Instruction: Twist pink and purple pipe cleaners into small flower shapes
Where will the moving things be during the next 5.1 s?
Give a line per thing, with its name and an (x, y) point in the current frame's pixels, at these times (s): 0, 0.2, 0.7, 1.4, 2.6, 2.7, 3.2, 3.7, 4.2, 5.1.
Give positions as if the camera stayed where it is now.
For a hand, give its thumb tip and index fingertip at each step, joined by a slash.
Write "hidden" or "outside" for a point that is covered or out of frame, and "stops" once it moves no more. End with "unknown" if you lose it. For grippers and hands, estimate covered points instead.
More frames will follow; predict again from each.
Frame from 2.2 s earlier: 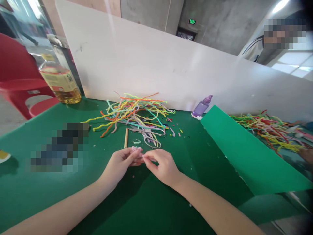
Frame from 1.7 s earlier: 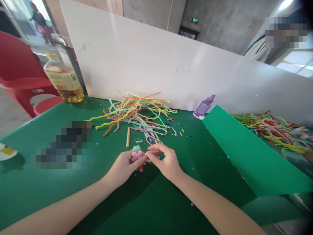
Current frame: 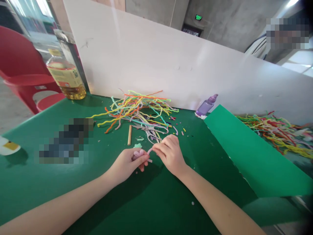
pink pipe cleaner flower: (140, 154) (140, 154) (143, 150) (143, 151) (141, 149) (140, 147) (141, 152) (138, 153) (144, 153) (143, 153)
left hand: (150, 155)/(148, 161) (149, 156)/(147, 163) (148, 152)/(148, 161) (149, 155)/(147, 160) (146, 150)/(145, 159) (145, 149)/(145, 157) (148, 155)/(147, 164) (147, 153)/(147, 155) (143, 156)/(151, 147) (148, 155)/(145, 159)
right hand: (155, 148)/(154, 149) (154, 153)/(146, 150) (155, 151)/(150, 152) (152, 153)/(150, 153) (149, 160)/(146, 160) (148, 162)/(145, 157) (148, 159)/(145, 164) (147, 161)/(149, 162) (152, 158)/(155, 159) (149, 158)/(152, 161)

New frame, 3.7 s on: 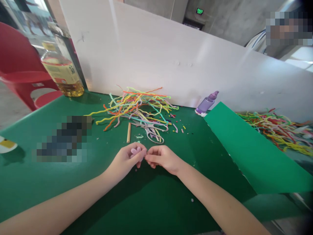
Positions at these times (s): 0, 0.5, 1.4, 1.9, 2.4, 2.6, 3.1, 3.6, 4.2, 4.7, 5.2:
pink pipe cleaner flower: (137, 151) (143, 151) (142, 150) (139, 147) (142, 149) (144, 155) (138, 152) (138, 151) (138, 147) (143, 146) (145, 148)
left hand: (146, 151)/(146, 153) (142, 154)/(150, 145) (147, 153)/(144, 157) (146, 149)/(144, 155) (140, 151)/(149, 145) (146, 155)/(151, 156) (146, 152)/(144, 160) (147, 152)/(146, 160) (145, 148)/(146, 154) (142, 144)/(146, 150) (144, 145)/(146, 151)
right hand: (146, 159)/(148, 160) (151, 156)/(154, 157) (148, 155)/(151, 159) (150, 155)/(152, 157) (149, 155)/(152, 161) (150, 157)/(154, 163) (147, 156)/(149, 158) (153, 156)/(151, 159) (150, 152)/(148, 150) (153, 151)/(149, 147) (151, 152)/(148, 153)

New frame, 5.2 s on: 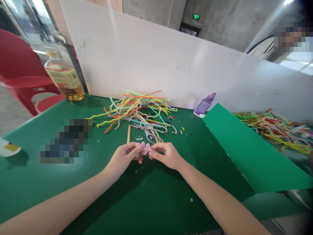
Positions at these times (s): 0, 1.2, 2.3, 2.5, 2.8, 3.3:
left hand: (144, 146)/(145, 152) (137, 142)/(142, 140) (146, 149)/(145, 155) (145, 149)/(145, 155) (145, 148)/(145, 153) (146, 153)/(141, 157)
right hand: (150, 153)/(148, 154) (149, 150)/(151, 153) (147, 155)/(148, 158) (146, 155)/(146, 157) (146, 155)/(148, 157) (146, 156)/(151, 161)

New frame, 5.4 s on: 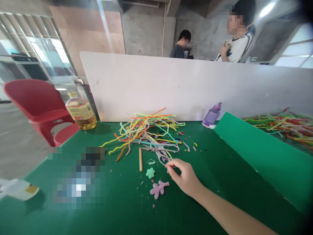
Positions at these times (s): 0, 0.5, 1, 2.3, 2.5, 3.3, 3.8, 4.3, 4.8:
long pinkish-purple pipe cleaner: hidden hidden (160, 140) (162, 163) (154, 170) (151, 168) (151, 165) (146, 162) (146, 162)
right hand: (169, 167)/(166, 169) (166, 145)/(165, 141) (171, 142)/(169, 144) (166, 168)/(163, 162) (160, 176)/(156, 169) (161, 171)/(158, 170) (160, 170)/(161, 169) (146, 190)/(144, 168) (100, 171)/(102, 168)

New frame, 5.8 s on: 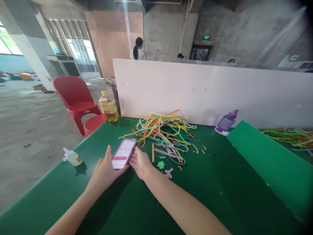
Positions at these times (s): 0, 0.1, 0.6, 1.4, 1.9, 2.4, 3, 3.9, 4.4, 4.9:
long pinkish-purple pipe cleaner: (164, 153) (164, 153) (166, 154) (164, 149) (170, 159) (179, 171) (182, 162) (193, 181) (184, 193) (178, 194)
left hand: (127, 164)/(110, 146) (127, 164)/(112, 146) (135, 171)/(133, 159) (163, 163)/(164, 158) (163, 159)/(164, 162) (174, 175)/(183, 188) (172, 169)/(168, 185) (175, 182)/(178, 186) (171, 174)/(172, 173) (169, 171)/(168, 173)
right hand: (135, 147)/(130, 149) (138, 149)/(135, 150) (173, 154)/(173, 153) (170, 157)/(169, 158) (175, 150)/(173, 152) (178, 152)/(175, 155) (177, 164)/(176, 165) (181, 158)/(180, 167) (171, 173)/(170, 182) (170, 178)/(165, 183)

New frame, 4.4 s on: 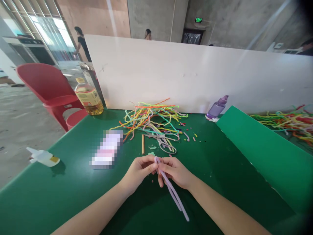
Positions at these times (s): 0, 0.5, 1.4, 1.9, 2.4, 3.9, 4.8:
long pinkish-purple pipe cleaner: (170, 185) (164, 187) (162, 182) (163, 183) (166, 182) (161, 188) (166, 181)
left hand: (158, 165)/(160, 164) (156, 162)/(156, 164) (157, 160)/(156, 164) (153, 156)/(154, 161) (153, 157)/(152, 161) (154, 160)/(152, 167) (156, 164)/(150, 173)
right hand: (159, 163)/(157, 173) (157, 168)/(152, 175) (155, 172)/(156, 177) (155, 170)/(155, 180) (157, 169)/(160, 179) (156, 165)/(158, 170) (158, 172)/(159, 177)

